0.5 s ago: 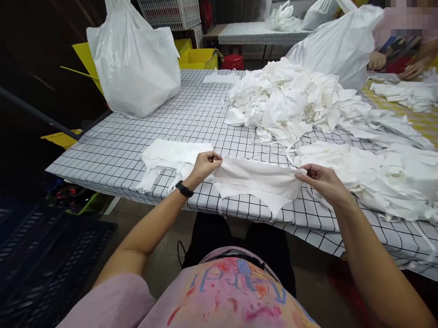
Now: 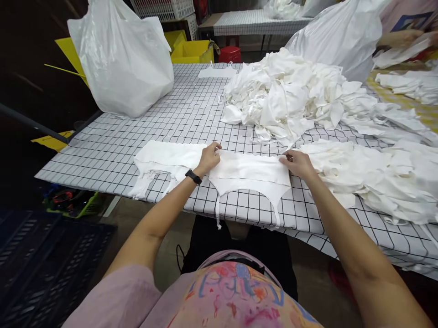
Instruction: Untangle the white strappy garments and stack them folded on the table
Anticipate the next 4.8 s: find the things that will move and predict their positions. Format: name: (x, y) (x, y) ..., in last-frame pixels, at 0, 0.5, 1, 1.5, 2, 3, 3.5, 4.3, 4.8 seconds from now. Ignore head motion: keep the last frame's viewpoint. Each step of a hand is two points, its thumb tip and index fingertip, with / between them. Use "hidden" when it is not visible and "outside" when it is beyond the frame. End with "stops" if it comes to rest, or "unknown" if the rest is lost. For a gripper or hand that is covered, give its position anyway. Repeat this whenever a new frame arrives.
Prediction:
white strappy camisole top: (250, 173) (250, 166) (241, 163) (244, 165) (242, 166) (245, 164) (247, 166) (258, 170) (256, 169)
left hand: (217, 156)/(221, 149) (219, 154)/(226, 146) (266, 171)/(275, 166) (277, 177)/(285, 172) (280, 183)/(285, 172) (282, 185)/(286, 173) (282, 184)/(287, 173) (315, 271)/(325, 266) (310, 239)/(303, 241)
right hand: (282, 158)/(283, 157) (279, 150)/(279, 143) (273, 187)/(269, 180) (279, 213)/(285, 204) (283, 228)/(280, 228) (277, 235)/(269, 241) (302, 269)/(293, 258) (318, 256)/(301, 241) (300, 240)/(292, 233)

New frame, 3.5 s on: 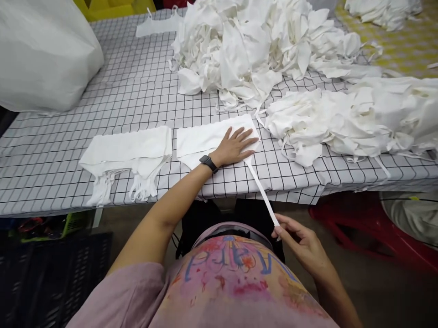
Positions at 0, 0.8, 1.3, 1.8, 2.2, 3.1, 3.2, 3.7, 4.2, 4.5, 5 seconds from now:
left hand: (253, 152)/(257, 139) (283, 226)/(292, 219) (278, 200)/(273, 202) (267, 186)/(265, 194) (249, 170)/(251, 174) (231, 141)/(231, 143) (231, 141)/(232, 142) (232, 142)/(231, 144) (233, 142)/(231, 146) (232, 140)/(231, 147) (230, 139)/(229, 150)
right hand: (276, 226)/(269, 217) (286, 212)/(274, 202) (271, 202)/(265, 197) (264, 188)/(261, 186) (261, 171)/(261, 173) (233, 144)/(234, 149) (231, 142)/(232, 147) (230, 139)/(231, 145) (230, 142)/(235, 148) (233, 142)/(236, 147) (235, 143)/(237, 147)

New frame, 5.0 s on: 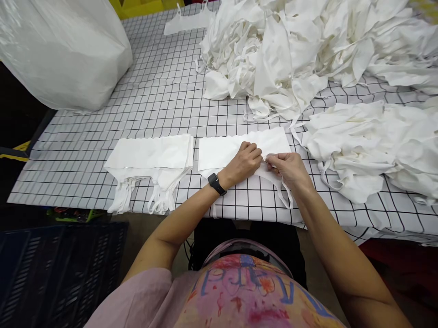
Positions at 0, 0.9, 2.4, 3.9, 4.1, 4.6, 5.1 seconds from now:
white strappy camisole top: (244, 150) (247, 152) (248, 160) (244, 165) stops
left hand: (260, 156)/(256, 167) (260, 157)/(258, 164) (231, 188)/(232, 185) (217, 223)/(205, 213) (216, 236)/(205, 223) (217, 241)/(211, 234) (212, 224)/(222, 215)
right hand: (266, 161)/(268, 167) (266, 169)/(270, 165) (262, 238)/(263, 236) (213, 210)/(218, 219) (210, 215)/(215, 220) (210, 233)/(219, 236) (213, 235)/(219, 234)

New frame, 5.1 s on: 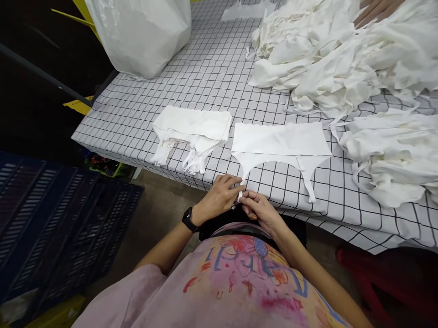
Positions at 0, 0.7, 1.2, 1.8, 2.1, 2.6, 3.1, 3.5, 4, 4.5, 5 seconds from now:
left hand: (235, 192)/(246, 187) (239, 187)/(246, 183) (254, 199)/(264, 188) (269, 198)/(272, 199) (269, 183)/(267, 187) (266, 176)/(266, 181) (251, 156)/(258, 152) (255, 149)/(256, 152) (258, 148)/(257, 150) stops
right hand: (238, 197)/(241, 201) (256, 227)/(256, 240) (273, 201)/(274, 195) (266, 191)/(260, 194) (267, 187)/(263, 186) (264, 174)/(263, 174) (262, 158)/(263, 164) (258, 153)/(260, 159) (258, 147)/(259, 154) (258, 148)/(265, 156) (260, 149)/(267, 155)

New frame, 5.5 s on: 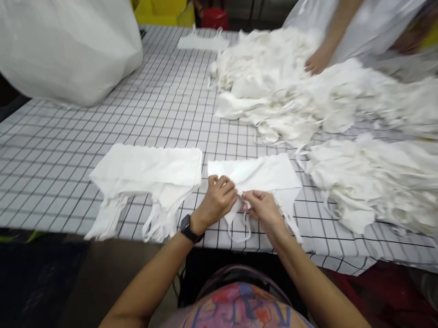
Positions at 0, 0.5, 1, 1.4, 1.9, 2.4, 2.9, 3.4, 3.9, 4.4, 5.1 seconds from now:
white strappy camisole top: (253, 179) (252, 179) (251, 179) (244, 176) (246, 176) (245, 177) (248, 178) (244, 178) (244, 176) (248, 179) (253, 183)
left hand: (236, 190)/(236, 194) (236, 189)/(241, 192) (229, 188)/(234, 187) (218, 186)/(222, 181) (224, 177)/(221, 171) (216, 165)/(214, 162) (213, 167)/(213, 165) (211, 163)/(211, 160) (214, 161)/(214, 157) (216, 162)/(215, 160) (213, 163)/(213, 162)
right hand: (242, 191)/(244, 199) (284, 185)/(276, 177) (294, 180)/(288, 172) (285, 163)/(285, 160) (287, 162)/(287, 158) (286, 161)/(288, 156) (290, 161)/(286, 160) (292, 159)/(289, 158) (292, 157)/(289, 155) (294, 159)/(290, 155) (305, 163)/(304, 163)

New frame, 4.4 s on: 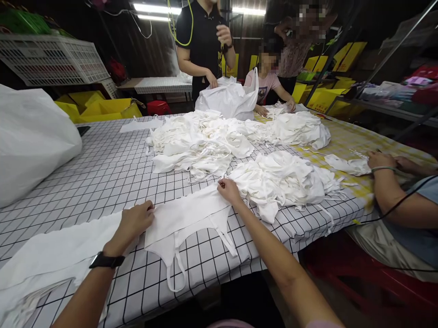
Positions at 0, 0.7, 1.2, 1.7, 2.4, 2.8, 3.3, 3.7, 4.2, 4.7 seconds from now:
white strappy camisole top: (187, 218) (187, 219) (188, 219) (192, 218) (192, 216) (189, 211) (180, 208) (191, 250) (195, 229) (186, 229)
left hand: (151, 215)/(152, 213) (144, 217)/(147, 215) (144, 219)/(141, 215) (143, 222)/(148, 217) (140, 223)/(140, 215) (128, 217)/(130, 208) (70, 227)/(72, 215) (95, 242)/(88, 232) (146, 224)/(147, 218) (174, 242)/(165, 250)
right hand: (220, 186)/(216, 185) (222, 188)/(221, 188) (224, 193)/(226, 195) (224, 192)/(228, 191) (226, 191)/(225, 189) (226, 184)/(226, 180) (234, 181)/(235, 171) (231, 203)/(236, 193) (224, 201)/(225, 199) (207, 214)/(202, 202)

